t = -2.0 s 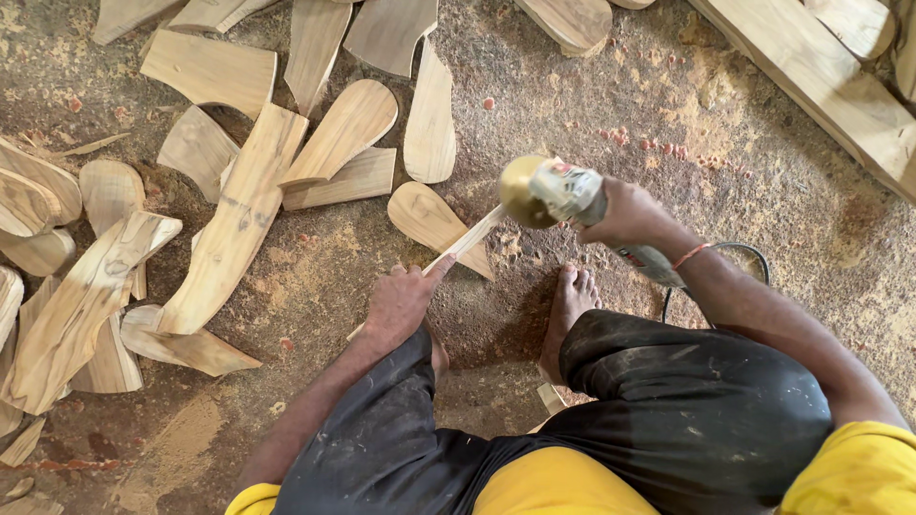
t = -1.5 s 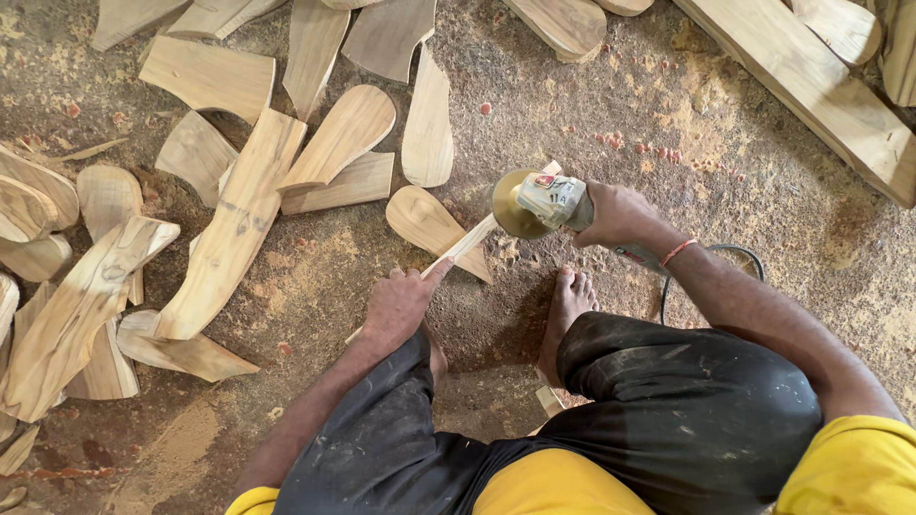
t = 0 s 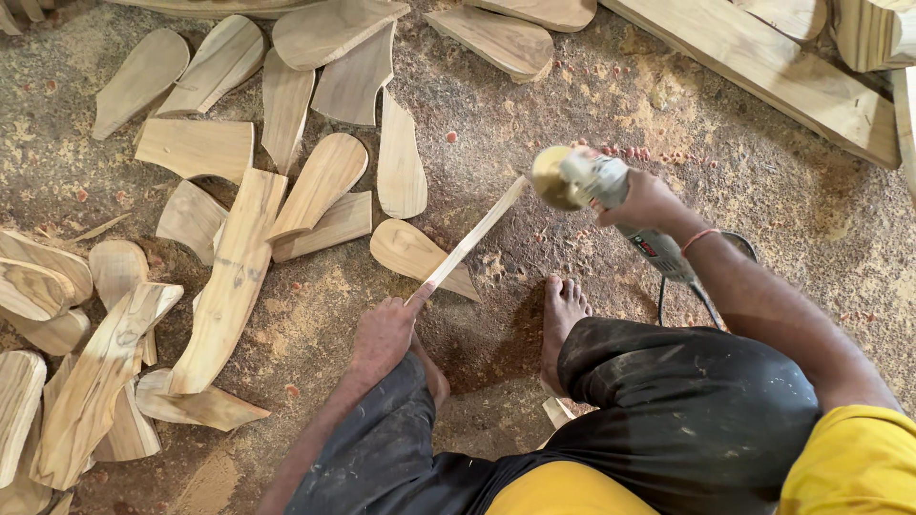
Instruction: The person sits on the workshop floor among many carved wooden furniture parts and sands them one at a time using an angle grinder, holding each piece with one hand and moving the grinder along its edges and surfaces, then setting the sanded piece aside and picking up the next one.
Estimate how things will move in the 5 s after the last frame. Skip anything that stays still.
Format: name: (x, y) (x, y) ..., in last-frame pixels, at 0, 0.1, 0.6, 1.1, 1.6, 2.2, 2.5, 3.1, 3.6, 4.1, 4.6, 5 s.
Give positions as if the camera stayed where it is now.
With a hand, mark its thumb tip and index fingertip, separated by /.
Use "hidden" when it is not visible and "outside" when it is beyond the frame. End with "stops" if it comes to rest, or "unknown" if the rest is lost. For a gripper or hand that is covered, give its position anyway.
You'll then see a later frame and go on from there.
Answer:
angle grinder: (623, 203) (602, 203) (590, 179) (628, 214) (626, 202) (700, 82) (674, 112) (523, 260) (481, 244) (495, 280) (488, 270) (567, 228)
long pale curved wooden piece: (458, 253) (459, 254) (458, 254) (413, 268) (383, 269) (290, 302) (302, 276) (325, 274) (334, 283) (332, 285) (327, 289) (320, 263)
left hand: (410, 316)/(426, 283) (410, 318)/(425, 284) (412, 322)/(424, 287) (382, 308)/(378, 273) (425, 283)/(396, 218) (329, 327)/(287, 260) (345, 270)/(320, 224) (401, 241)/(364, 194) (400, 249)/(358, 207) (403, 252)/(355, 203) (400, 249)/(354, 200) (393, 234)/(340, 188)
right hand: (600, 224)/(611, 196) (593, 230)/(599, 199) (597, 220)/(611, 178) (605, 217)/(621, 204) (608, 215)/(617, 198) (675, 102)/(680, 71) (652, 117)/(662, 75) (504, 259)/(505, 237) (458, 244)/(462, 227) (474, 288)/(472, 263) (469, 275)/(471, 258) (554, 226)/(544, 207)

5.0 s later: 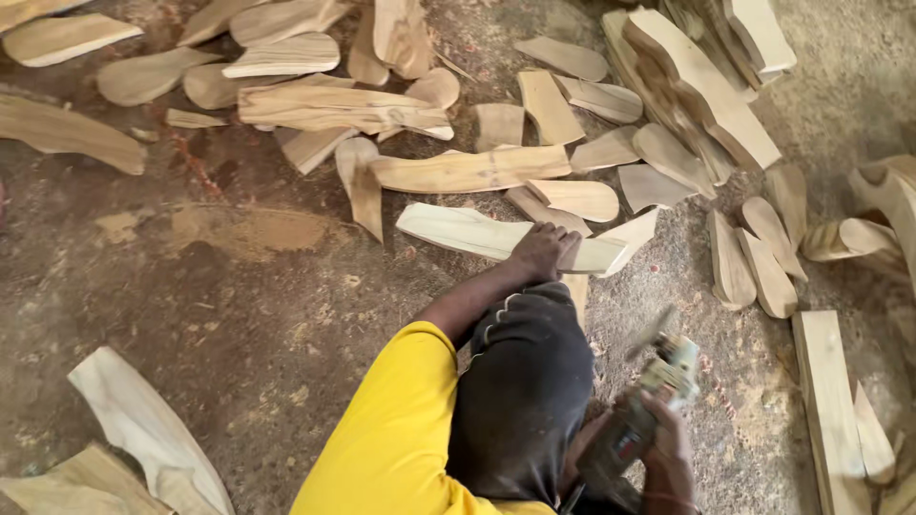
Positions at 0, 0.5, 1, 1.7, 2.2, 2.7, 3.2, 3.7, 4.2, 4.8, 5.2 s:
angle grinder: (644, 408) (650, 400) (642, 413) (648, 408) (753, 478) (632, 388) (677, 394) (602, 351) (543, 306) (644, 402) (695, 414)
long pale curved wooden piece: (508, 240) (372, 254) (122, 403) (353, 198) (593, 300) (583, 312) (572, 316) (582, 309) (601, 316) (581, 300) (612, 318)
left hand: (563, 282)/(579, 230) (438, 240)/(431, 192) (182, 390)/(129, 363) (343, 189)/(332, 149) (547, 269)/(545, 267) (518, 280)/(511, 275) (506, 286)/(497, 280) (524, 277)/(516, 269) (457, 222)/(456, 218) (535, 238)/(586, 244) (561, 285)/(544, 287)
right hand: (642, 396)/(642, 380) (654, 379)/(646, 373) (649, 393)/(652, 386) (657, 389)/(663, 377) (722, 473)/(752, 474) (616, 395)/(633, 388) (658, 384)/(678, 391) (589, 366)/(621, 353) (538, 332)/(563, 316) (621, 408)/(654, 404) (668, 415)/(700, 420)

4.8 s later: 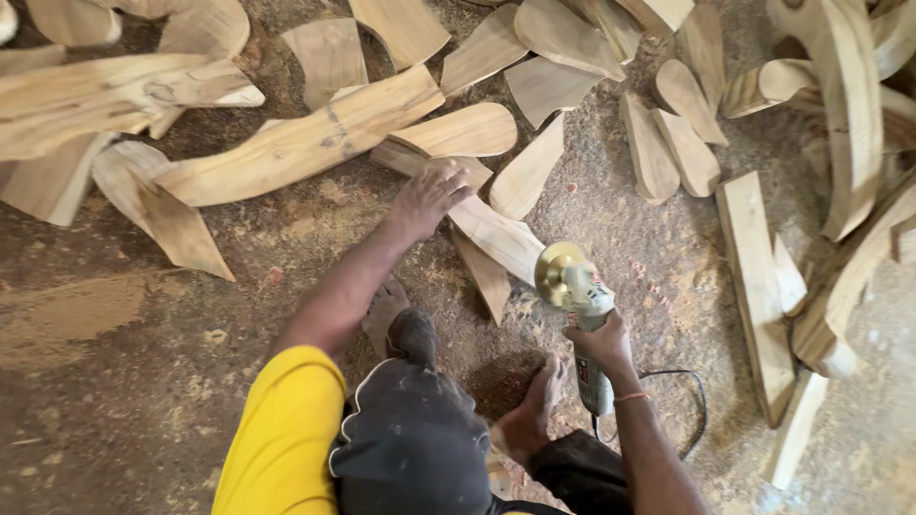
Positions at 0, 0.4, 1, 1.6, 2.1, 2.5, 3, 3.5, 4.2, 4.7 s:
angle grinder: (587, 315) (636, 315) (609, 298) (504, 283) (654, 293) (607, 296) (504, 277) (654, 324) hidden hidden
long pale curved wooden piece: (501, 237) (538, 242) (560, 243) (560, 243) (550, 247) (550, 247) (569, 244) (564, 243) (428, 232) outside
left hand: (427, 187)/(488, 175) (474, 231)/(457, 233) (448, 235)/(436, 213) (389, 188)/(393, 184) (473, 278)/(469, 232) (472, 271)/(465, 231) (372, 185)/(365, 167) (491, 269)/(501, 231) (390, 273)/(371, 215) outside
right hand: (566, 330)/(597, 311) (611, 325)/(641, 317) (584, 295)/(610, 286) (505, 316)/(525, 286) (629, 286)/(646, 282) (589, 302)/(614, 291) (512, 309)/(530, 276) (629, 319)/(641, 307) unknown

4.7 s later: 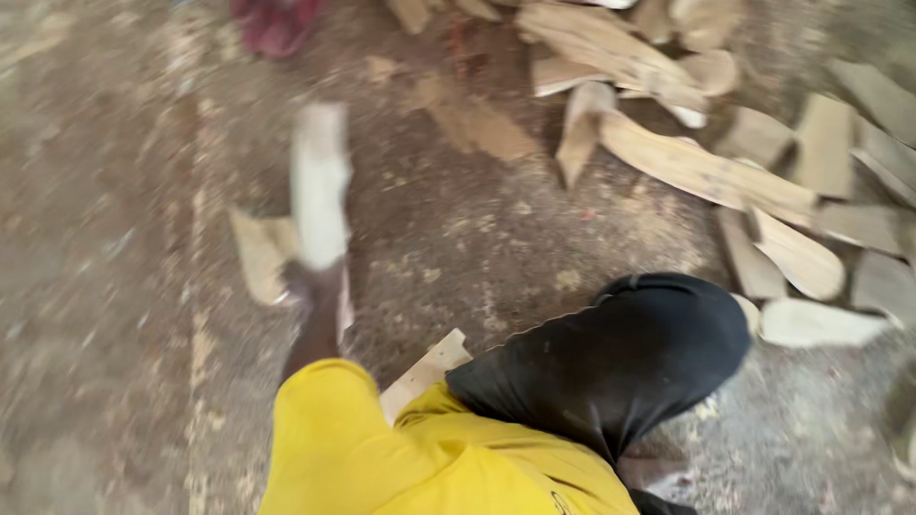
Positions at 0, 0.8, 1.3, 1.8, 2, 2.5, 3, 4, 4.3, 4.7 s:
angle grinder: hidden outside outside outside outside outside (711, 485) (728, 441) (718, 422) (724, 434)
teardrop-shaped wooden piece: (744, 315) (744, 315) (743, 371) (786, 404) (784, 403) (750, 342) (739, 333) (737, 320) stops
left hand: (345, 247)/(303, 248) (580, 282)/(591, 258) (676, 348)/(714, 373) (665, 361)/(679, 354) (666, 354)/(664, 351) (652, 286)/(659, 277) (634, 305)/(637, 298) (652, 300)/(649, 304) (652, 304)/(653, 309) (647, 312)/(649, 306)

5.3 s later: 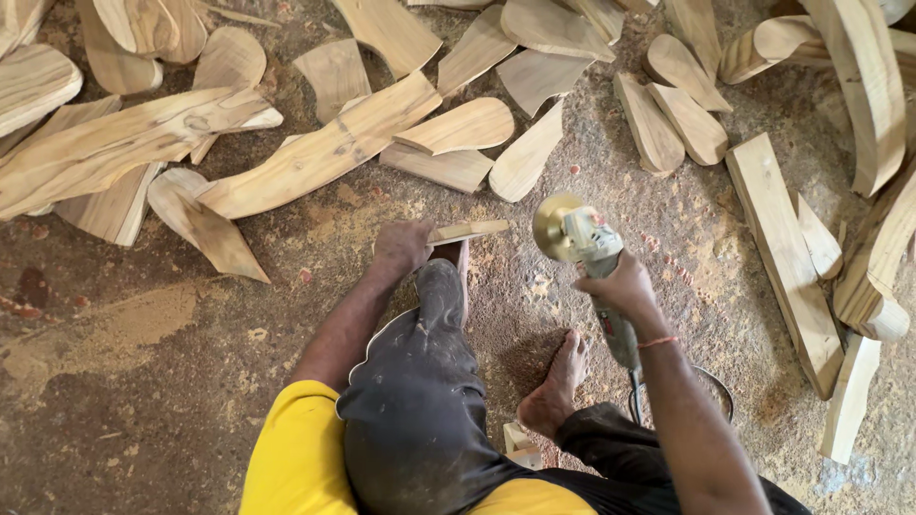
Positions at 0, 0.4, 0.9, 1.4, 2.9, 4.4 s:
angle grinder: (595, 272) (607, 289) (602, 300) (554, 288) (555, 283) (630, 290)
teardrop-shaped wooden piece: (458, 233) (441, 236) (491, 243) (473, 249) (470, 249) (467, 140)
left hand: (430, 245)/(428, 236) (403, 252)/(398, 245) (471, 251)/(472, 246) (466, 251)/(470, 250) (465, 252)/(468, 249) (486, 152)/(476, 109)
right hand: (578, 284)/(601, 263) (586, 299)/(604, 286) (584, 310)/(604, 295) (543, 308)/(554, 279) (544, 306)/(559, 276) (615, 290)/(632, 277)

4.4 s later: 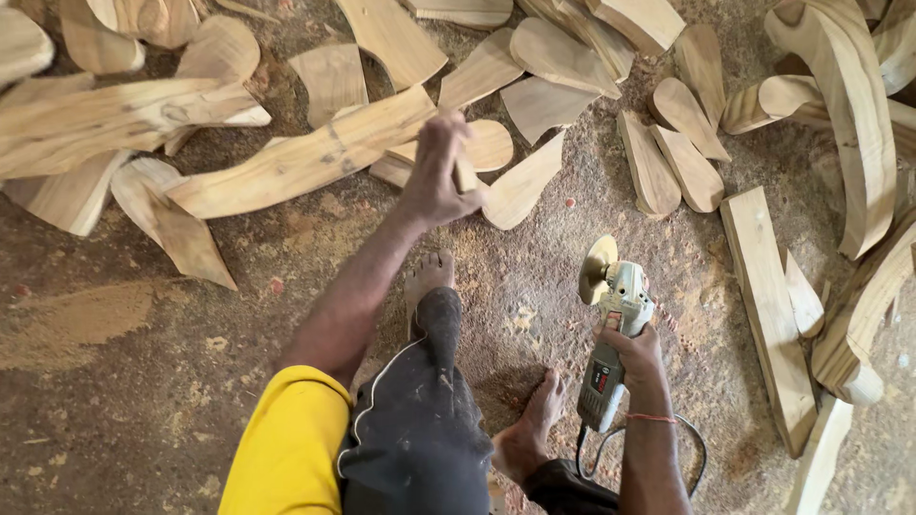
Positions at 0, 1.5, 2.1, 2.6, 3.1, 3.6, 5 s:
angle grinder: (613, 332) (560, 304) (586, 342) (613, 350) (624, 358) (677, 374) (519, 291)
teardrop-shaped wooden piece: (461, 164) (476, 270) (484, 268) (465, 261) (459, 244) (465, 244) (453, 260)
left hand: (479, 179)/(474, 134) (456, 268)/(447, 270) (451, 281)/(446, 267) (434, 281)/(434, 262) (420, 264)/(421, 243) (449, 268)/(438, 253) (449, 265)/(444, 252)
right hand: (597, 330)/(615, 318) (553, 341)/(577, 301) (563, 338)/(576, 330) (592, 351)/(609, 340) (599, 369)/(621, 350) (662, 374)/(675, 349) (539, 330)/(561, 297)

